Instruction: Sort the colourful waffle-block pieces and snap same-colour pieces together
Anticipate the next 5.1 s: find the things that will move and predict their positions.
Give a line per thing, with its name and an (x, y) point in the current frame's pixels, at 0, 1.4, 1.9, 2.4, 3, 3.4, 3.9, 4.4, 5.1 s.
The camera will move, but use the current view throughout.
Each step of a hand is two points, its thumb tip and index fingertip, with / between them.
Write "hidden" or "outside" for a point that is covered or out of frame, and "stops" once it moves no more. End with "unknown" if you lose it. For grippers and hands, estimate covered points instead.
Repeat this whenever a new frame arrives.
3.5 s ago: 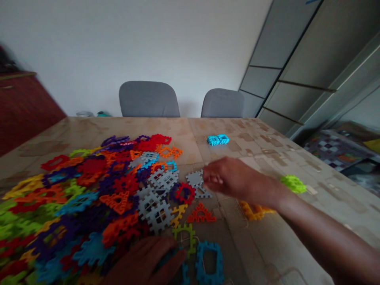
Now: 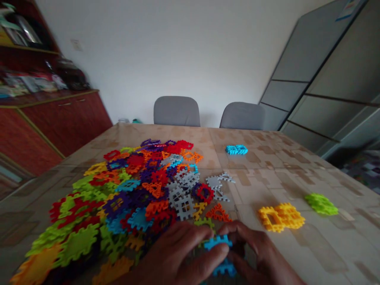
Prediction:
blue open-frame waffle piece: (218, 244) (231, 260) stops
solid blue waffle square: (140, 219) (140, 219) (140, 219) (140, 219) (140, 224) (122, 224) (118, 232) (122, 246) outside
blue four-pane window piece: (118, 222) (118, 222) (118, 222) (118, 222) (114, 239) (111, 252) (107, 270) (108, 264) (108, 264)
left hand: (208, 282)/(219, 242) (151, 275)/(158, 253) unknown
right hand: (226, 253)/(220, 246) (246, 275)/(219, 241) (243, 274)/(216, 237) (245, 283)/(216, 235) (242, 279)/(217, 235) (242, 276)/(217, 238) (241, 276)/(216, 235) (242, 279)/(218, 232) outside/(216, 230)

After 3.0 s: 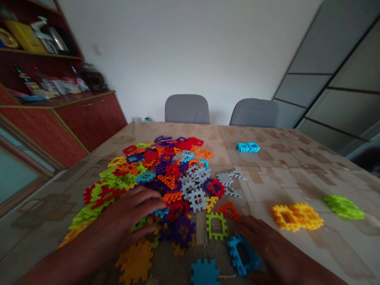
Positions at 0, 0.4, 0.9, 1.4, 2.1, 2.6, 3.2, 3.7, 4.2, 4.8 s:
solid blue waffle square: (205, 275) (205, 275) (205, 275) (205, 275) (205, 275) (205, 275) (205, 275) (205, 275) (205, 275) outside
solid blue waffle square: (205, 272) (205, 272) (205, 272) (205, 272) hidden hidden hidden hidden hidden (208, 283)
solid blue waffle square: (158, 211) (144, 210) (139, 217) (146, 227) (212, 282) stops
solid blue waffle square: hidden hidden (161, 206) (161, 206) (161, 206) (161, 206) (168, 223) (199, 252) (211, 281) (207, 280)
blue four-pane window piece: (136, 223) (135, 233) (132, 247) (135, 241) stops
left hand: (155, 222)/(169, 211) (149, 210)/(159, 200) (137, 224)/(156, 197) (145, 237)/(161, 203) outside/(222, 261) (198, 253)/(205, 227) (157, 223)/(185, 202) (194, 277)/(231, 277) outside/(225, 262) (206, 276)/(217, 251)
right hand: (254, 272)/(229, 229) (254, 269)/(229, 231) (253, 269)/(228, 228) (254, 272)/(229, 225) (255, 280)/(227, 224) (254, 278)/(227, 227) (252, 276)/(225, 230) (257, 279)/(228, 228) (258, 282)/(229, 230) outside/(227, 228)

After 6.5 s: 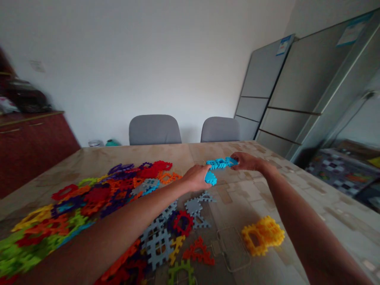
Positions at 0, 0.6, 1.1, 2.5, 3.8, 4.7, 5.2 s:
blue open-frame waffle piece: (232, 162) (221, 160) stops
blue open-frame waffle piece: (232, 160) (221, 158) stops
solid blue waffle square: (211, 179) (217, 178) (217, 177) (217, 174) stops
solid blue waffle square: (211, 178) (217, 179) (217, 178) (217, 174) hidden hidden hidden
solid blue waffle square: (211, 177) (217, 177) (217, 177) (217, 173) hidden hidden hidden
solid blue waffle square: (211, 177) (217, 176) (217, 176) (217, 172) stops
left hand: (212, 180)/(211, 172) (218, 180)/(219, 173) (218, 180)/(218, 173) (217, 181)/(216, 176) (211, 168)/(208, 166) (212, 170)/(210, 166) (200, 171)/(198, 168)
right hand: (230, 167)/(230, 163) (220, 161)/(219, 158) (219, 162)/(217, 158) (220, 178)/(221, 175) (222, 174)/(223, 171) (221, 172)/(222, 169) (214, 177)/(218, 172)

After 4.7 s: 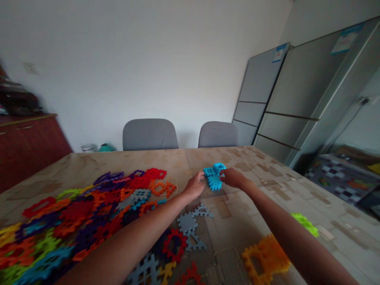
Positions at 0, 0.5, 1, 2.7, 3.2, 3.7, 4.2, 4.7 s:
left hand: (209, 178)/(207, 174) (196, 181)/(194, 177) (92, 215)/(101, 203) unknown
right hand: (219, 181)/(220, 177) (212, 186)/(216, 180) (213, 184)/(220, 181) outside/(171, 284) outside outside/(177, 271) outside/(181, 256) (191, 284)/(180, 265)

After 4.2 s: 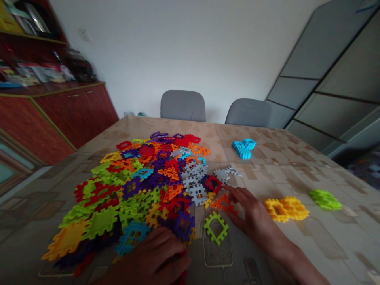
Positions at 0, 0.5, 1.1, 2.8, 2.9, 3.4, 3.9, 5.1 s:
red round-hole waffle piece: (179, 206) (179, 206) (179, 206) (176, 206) (174, 205) (183, 207) (201, 225) hidden
left hand: (186, 280)/(190, 265) (188, 280)/(191, 268) (167, 206)/(175, 199) unknown
right hand: (229, 208)/(221, 188) (226, 205)/(218, 194) (213, 189)/(209, 173) (178, 220)/(179, 209) (170, 220)/(176, 204) (187, 219)/(186, 206) (207, 225)/(206, 231) (210, 271)/(208, 267)

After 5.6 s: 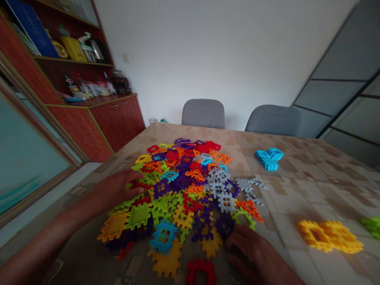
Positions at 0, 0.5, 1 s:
solid lime-green waffle square: (139, 215) (139, 215) (146, 191)
left hand: (144, 186)/(144, 180) (136, 222)/(152, 200) (150, 182)/(156, 179)

